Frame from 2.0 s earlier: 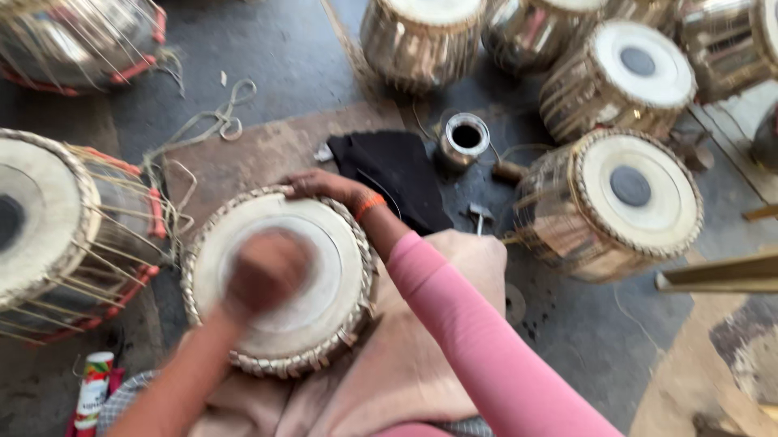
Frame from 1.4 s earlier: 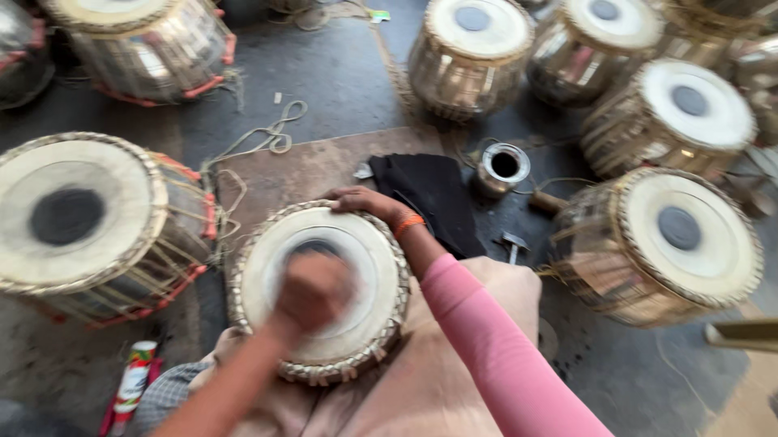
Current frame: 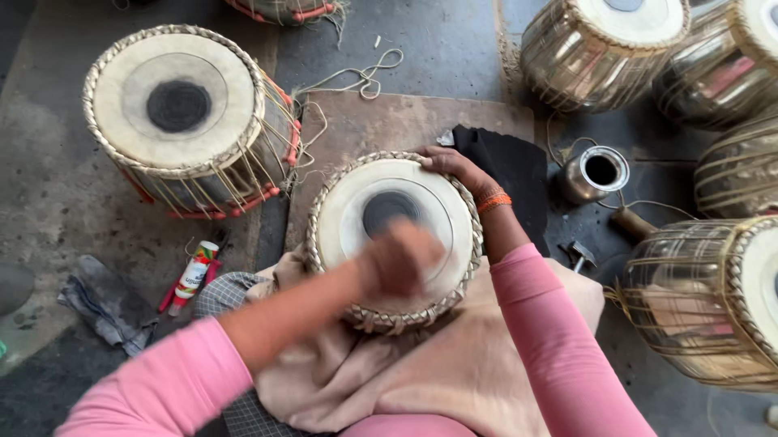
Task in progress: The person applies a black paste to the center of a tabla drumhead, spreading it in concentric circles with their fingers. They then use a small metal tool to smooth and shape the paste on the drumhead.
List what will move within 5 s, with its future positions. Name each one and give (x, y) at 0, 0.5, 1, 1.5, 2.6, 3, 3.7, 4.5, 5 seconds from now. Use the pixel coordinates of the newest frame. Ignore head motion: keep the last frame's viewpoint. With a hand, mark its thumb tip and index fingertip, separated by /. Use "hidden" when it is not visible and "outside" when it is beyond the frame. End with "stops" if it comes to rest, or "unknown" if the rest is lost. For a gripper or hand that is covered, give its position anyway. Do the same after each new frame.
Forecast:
left hand: (438, 263)/(425, 238) (418, 233)/(408, 211) (433, 244)/(433, 222) (436, 241)/(442, 221) (440, 227)/(449, 214) (449, 231)/(460, 207) (445, 227)/(449, 212) (448, 209)/(457, 188) (452, 215)/(462, 190)
right hand: (427, 168)/(406, 161) (424, 164)/(405, 162) (427, 172)/(409, 165) (438, 158)/(420, 149) (425, 167)/(416, 167) (435, 157)/(418, 151) (433, 160)/(415, 150) (433, 171)/(415, 164) (441, 159)/(425, 149)

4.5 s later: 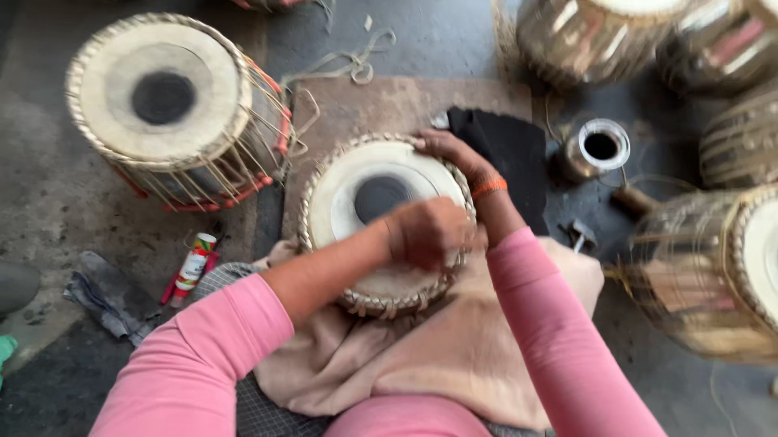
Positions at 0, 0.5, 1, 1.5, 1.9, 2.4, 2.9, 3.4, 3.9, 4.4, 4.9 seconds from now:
tabla drum with leather straps: (387, 221) (387, 226) (383, 231) (381, 230) (379, 236) (380, 230) (390, 222) (391, 222) (395, 218) (400, 226) (387, 229)
left hand: (430, 184)/(437, 161) (434, 189)/(442, 163) (440, 221)/(446, 197) (425, 216)/(420, 198) (424, 200)/(412, 181) (413, 188)/(400, 171) (419, 206)/(413, 200) (428, 191)/(423, 172) (441, 217)/(449, 196) (431, 184)/(444, 159) (447, 204)/(462, 185)
right hand: (413, 146)/(395, 140) (418, 131)/(403, 123) (419, 147)/(401, 142) (415, 143)/(399, 138) (419, 144)/(400, 138) (426, 143)/(411, 140) (424, 145)/(409, 139) (427, 149)/(406, 141) (426, 149)/(408, 141) (420, 134)/(416, 144) (431, 151)/(418, 144)

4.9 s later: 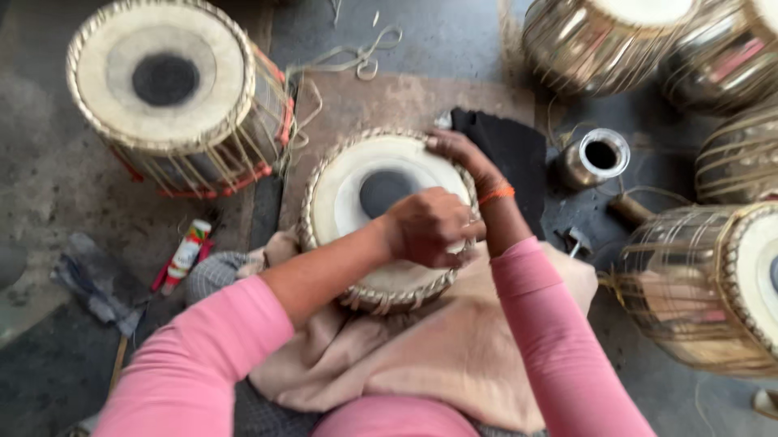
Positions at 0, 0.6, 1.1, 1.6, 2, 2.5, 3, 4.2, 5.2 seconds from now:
tabla drum with leather straps: (389, 217) (356, 213) (356, 213) (392, 213) (385, 211) (400, 213) (412, 215) stops
small dark polishing stone: hidden (421, 158) (373, 188) (410, 125) hidden hidden hidden (414, 150) (416, 150)
left hand: (446, 199)/(463, 180) (437, 257)/(410, 188) (357, 284)/(322, 223) (342, 190)/(306, 154) (348, 161)/(340, 128) (370, 162)/(357, 131) (381, 159)/(367, 125) (362, 164)/(345, 137) (363, 166)/(344, 138)
right hand: (433, 144)/(419, 137) (410, 162)/(417, 140) (372, 187)/(377, 175) (388, 148)/(397, 141) (363, 188)/(371, 178) (388, 176)/(396, 167) (387, 195)/(394, 184) (391, 176)/(400, 167) (405, 169)/(410, 151)

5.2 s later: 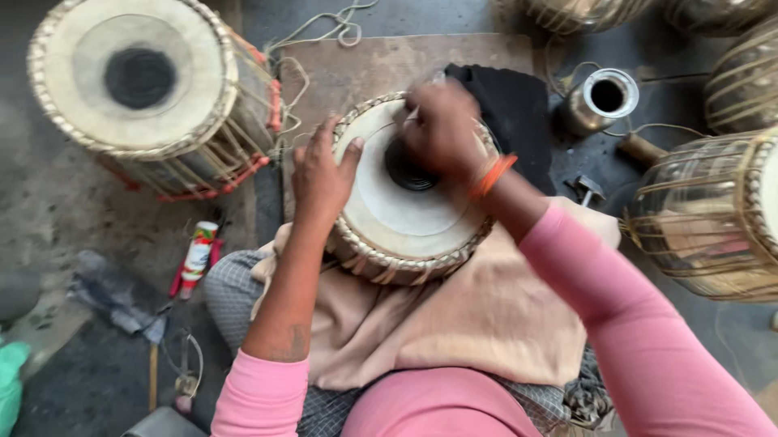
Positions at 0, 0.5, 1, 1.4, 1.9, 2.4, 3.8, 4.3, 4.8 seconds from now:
left hand: (359, 144)/(334, 116) (354, 151)/(329, 122) (357, 147)/(332, 119) (360, 145)/(334, 118) (387, 117)/(371, 95) (394, 114)/(381, 93) stops
right hand: (403, 141)/(406, 121) (387, 196)/(376, 174) (399, 132)/(391, 119) (399, 149)/(398, 136) (387, 233)/(388, 222) (403, 160)/(409, 149) (401, 168)/(411, 151) (400, 226)/(403, 201) (405, 161)/(414, 147)

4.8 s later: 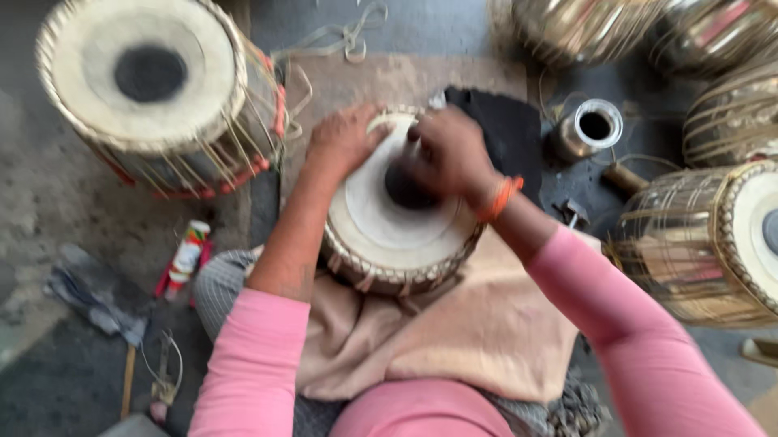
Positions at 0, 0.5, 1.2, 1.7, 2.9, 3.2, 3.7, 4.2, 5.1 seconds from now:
left hand: (391, 126)/(380, 105) (377, 124)/(358, 113) (367, 136)/(354, 114) (368, 129)/(361, 109) (362, 130)/(355, 108) (361, 130)/(355, 109) (343, 118)/(344, 127) (345, 116)/(343, 123) (345, 120)/(342, 118)
right hand: (397, 172)/(406, 159) (380, 227)/(386, 214) (378, 231)/(378, 222) (378, 163)/(389, 157) (382, 189)/(375, 176) (370, 167)/(376, 156) (365, 160)/(365, 143) (372, 164)/(366, 148) (364, 164)/(360, 153)

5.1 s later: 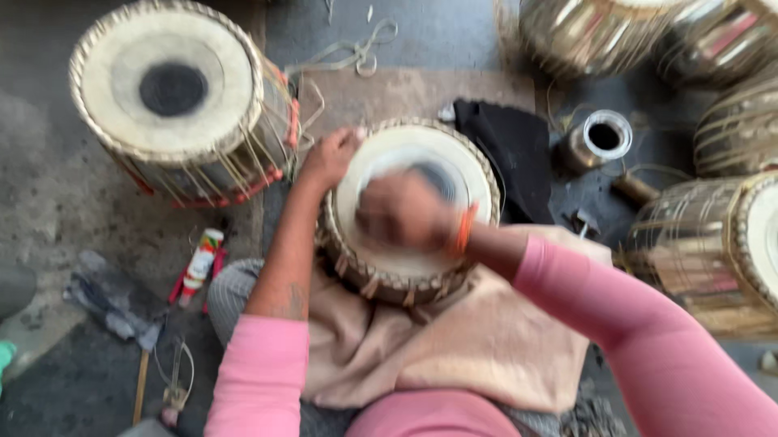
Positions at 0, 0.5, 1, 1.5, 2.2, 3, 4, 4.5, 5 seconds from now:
tabla drum with leather straps: (411, 206) (407, 208) (408, 208) (406, 210) (408, 208) (400, 218) stops
small dark polishing stone: hidden (390, 127) (394, 132) (398, 137) hidden hidden hidden (434, 176) hidden
left hand: (362, 133)/(358, 131) (361, 130)/(357, 125) (360, 133)/(356, 128) (359, 138)/(353, 139) (363, 134)/(359, 133) (376, 132)/(371, 129) stops
right hand: (381, 177)/(377, 166) (380, 144)/(388, 137) (383, 158)/(382, 142) (392, 183)/(389, 164) (408, 187)/(414, 171) (393, 257)/(408, 239) (411, 275)/(407, 258) (419, 269)/(402, 248) (407, 232)/(411, 215)

